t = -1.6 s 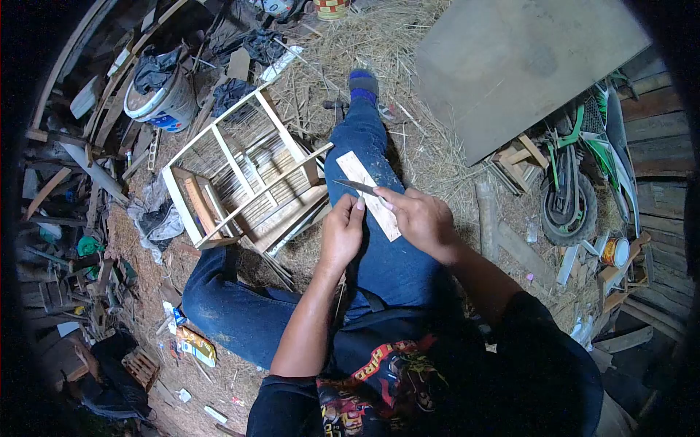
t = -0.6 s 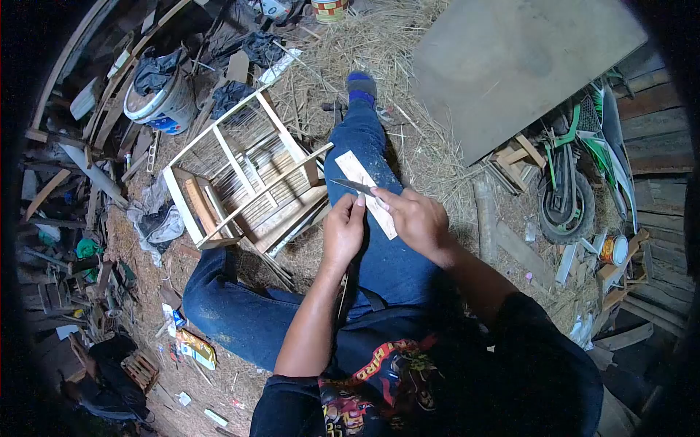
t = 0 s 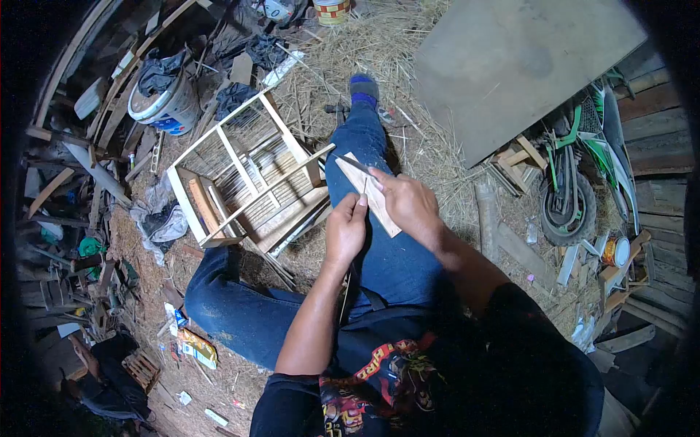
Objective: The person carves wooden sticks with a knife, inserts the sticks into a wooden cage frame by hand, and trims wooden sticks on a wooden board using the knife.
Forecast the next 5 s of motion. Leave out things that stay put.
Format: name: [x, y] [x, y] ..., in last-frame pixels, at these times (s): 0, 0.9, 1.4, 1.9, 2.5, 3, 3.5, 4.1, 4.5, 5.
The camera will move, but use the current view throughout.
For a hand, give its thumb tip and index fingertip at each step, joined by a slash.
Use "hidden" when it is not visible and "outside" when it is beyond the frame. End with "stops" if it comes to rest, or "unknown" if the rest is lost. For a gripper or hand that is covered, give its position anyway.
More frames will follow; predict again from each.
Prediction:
black-handled knife: [367, 172] [363, 170] [367, 188] [370, 186] [362, 180] [367, 187] [374, 166] [376, 154] [362, 150] [320, 169]
thin wooden stick: [351, 257] [351, 258] [349, 262] [347, 260] [345, 259] [346, 260] [347, 260] [344, 267] [321, 268] [298, 287]
left hand: [363, 197]/[362, 209] [364, 196]/[360, 214] [364, 196]/[360, 214] [360, 195]/[359, 212] [359, 195]/[359, 216] [362, 198]/[361, 216] [360, 200]/[359, 217] [356, 210]/[362, 231] [325, 227]/[338, 248] [293, 247]/[314, 264]
right hand: [387, 186]/[375, 172] [382, 186]/[371, 172] [391, 201]/[379, 188] [390, 199]/[381, 183] [385, 192]/[374, 181] [389, 200]/[381, 186] [390, 180]/[383, 167] [366, 185]/[364, 181] [341, 174]/[338, 189] [302, 202]/[299, 209]

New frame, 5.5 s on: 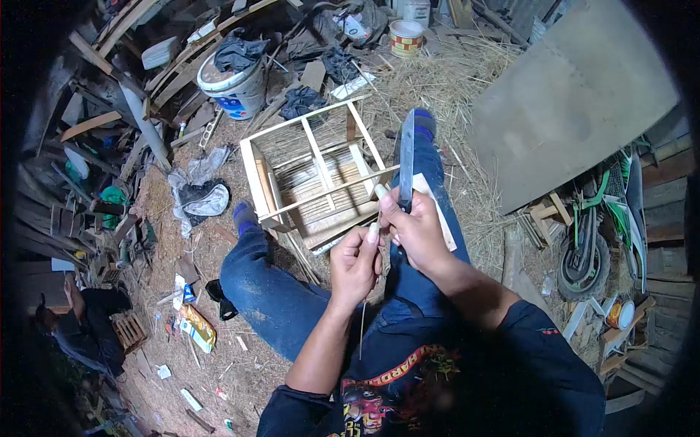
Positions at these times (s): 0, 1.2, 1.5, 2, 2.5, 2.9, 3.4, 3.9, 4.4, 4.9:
black-handled knife: [406, 178] [373, 186] [361, 183] [326, 197] [358, 190] [364, 219] [366, 199] [386, 173] [439, 138] [447, 142]
thin wooden stick: [369, 275] [334, 291] [335, 293] [336, 294] [336, 285] [327, 292] [329, 296] [346, 278] [374, 226] [359, 211]
left hand: [373, 230]/[382, 243] [320, 225]/[336, 241] [326, 228]/[341, 243] [329, 223]/[341, 241] [320, 216]/[334, 229] [310, 222]/[329, 232] [329, 237]/[342, 246] [355, 244]/[365, 253] [341, 270]/[348, 279] [287, 261]/[292, 273]
right hand: [380, 198]/[379, 209] [345, 197]/[345, 206] [335, 196]/[335, 206] [332, 203]/[343, 203] [338, 198]/[342, 211] [342, 217]/[351, 219] [347, 214]/[353, 209] [363, 198]/[367, 206] [418, 141]/[420, 157] [427, 145]/[427, 155]

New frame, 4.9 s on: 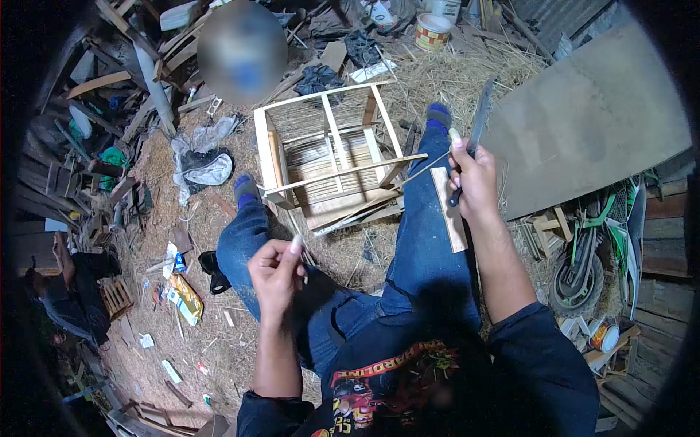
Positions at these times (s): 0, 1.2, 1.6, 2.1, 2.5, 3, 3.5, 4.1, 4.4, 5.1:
black-handled knife: [474, 140] [350, 208] [336, 205] [327, 206] [339, 205] stops
thin wooden stick: [377, 197] [262, 186] [251, 196] [249, 194] [225, 216] [234, 228] [225, 234] [296, 221] [324, 139] [406, 45]
small flat wooden board: [450, 211] [335, 216] [325, 210] [322, 212] [336, 213] stops
left hand: [294, 240]/[298, 254] [215, 261]/[227, 266] [209, 273]/[221, 276] [207, 272]/[219, 276] [203, 276]/[214, 279] [207, 280]/[218, 284] [213, 293]/[222, 295] [270, 231]/[276, 239] [297, 154]/[298, 165] [467, 175]/[468, 170]
right hand: [454, 140]/[453, 150] [361, 224]/[357, 208] [340, 215]/[337, 202] [334, 211]/[327, 207] [288, 334]/[268, 318] [260, 286]/[250, 260] [275, 312]/[249, 294] [316, 223]/[300, 214] [353, 133]/[350, 129] [417, 58]/[418, 56]

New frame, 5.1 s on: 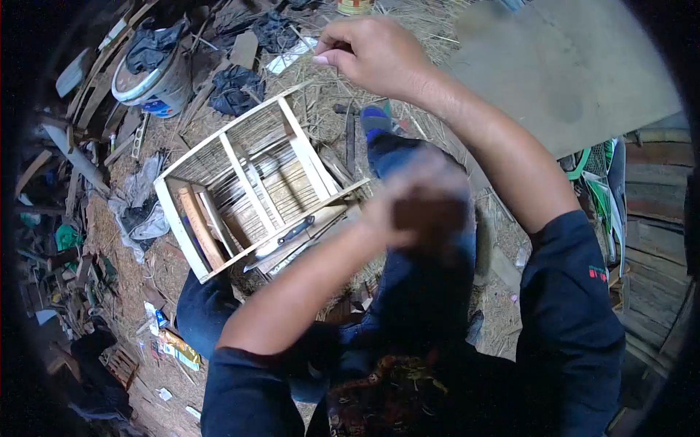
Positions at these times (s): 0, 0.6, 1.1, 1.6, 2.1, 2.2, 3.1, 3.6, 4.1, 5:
thin wooden stick: [303, 39] [354, 20] [404, 30] [365, 67] [339, 95] [344, 91] [310, 105] [303, 111] [305, 114] [298, 113]
wooden cage frame: [252, 184] [252, 184] [252, 184] [252, 184] [252, 184] [252, 184] [244, 206] stops
left hand: [426, 204]/[426, 193] [489, 200]/[475, 190] [493, 240]/[479, 217] [420, 169]/[413, 144] [237, 160]/[217, 162] [242, 156]/[219, 157] [225, 174]/[208, 166] [224, 181]/[206, 172] [224, 184]/[208, 174] [229, 179]/[203, 166]
right hand: [324, 57]/[327, 51] [383, 54]/[381, 49] [424, 75]/[415, 69] [367, 82]/[357, 77] [270, 116]/[261, 115] [276, 112]/[268, 111] [259, 131]/[255, 131] [247, 138]/[247, 138] [242, 139]/[244, 138] [239, 142]/[241, 140]

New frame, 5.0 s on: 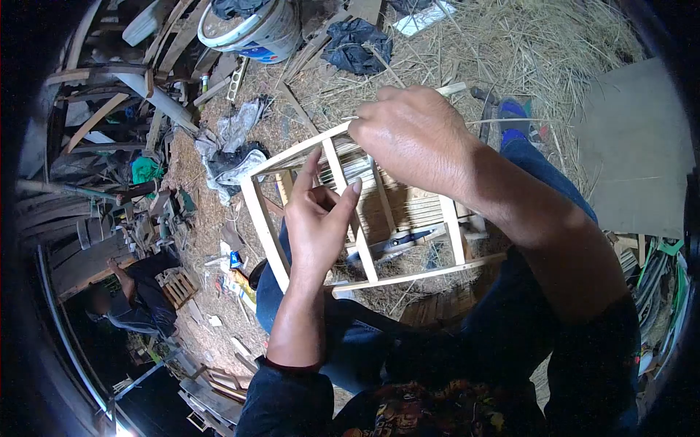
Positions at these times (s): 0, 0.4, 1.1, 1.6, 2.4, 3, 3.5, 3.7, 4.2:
thin wooden stick: [465, 123] [455, 121] [447, 117] [431, 130] [422, 129] [382, 138] [396, 136] [383, 135] [377, 135]
wooden cage frame: [362, 201] [370, 198] stops
left hand: [355, 185]/[319, 155] [355, 178]/[324, 152] [271, 190]/[242, 171] [267, 195]/[243, 175] [268, 193]/[245, 175] [268, 193]/[243, 171] [275, 192]/[248, 176] [277, 192]/[249, 176] [277, 186]/[249, 169]
right hand: [377, 142]/[380, 137] [373, 140]/[369, 133] [393, 127]/[379, 125] [396, 127]/[390, 121] [394, 127]/[386, 125] [370, 137]/[363, 134] [306, 160]/[309, 155] [310, 157]/[308, 152] [304, 159]/[303, 155]

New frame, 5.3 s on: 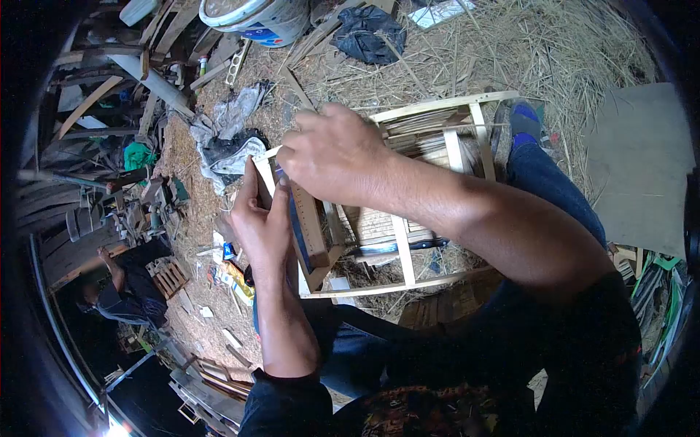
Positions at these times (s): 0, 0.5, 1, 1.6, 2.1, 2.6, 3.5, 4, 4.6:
thin wooden stick: [399, 134] [390, 135] [391, 134] [391, 132] [387, 134] [387, 135] [385, 138] [404, 136] [409, 163]
right hand: [305, 164]/[307, 159] [302, 166]/[300, 160] [300, 162]/[302, 157] [302, 165]/[300, 161] [298, 167]/[294, 162] [296, 167]/[294, 164] [290, 167]/[294, 162] [296, 170]/[299, 165] [470, 77]/[485, 84]

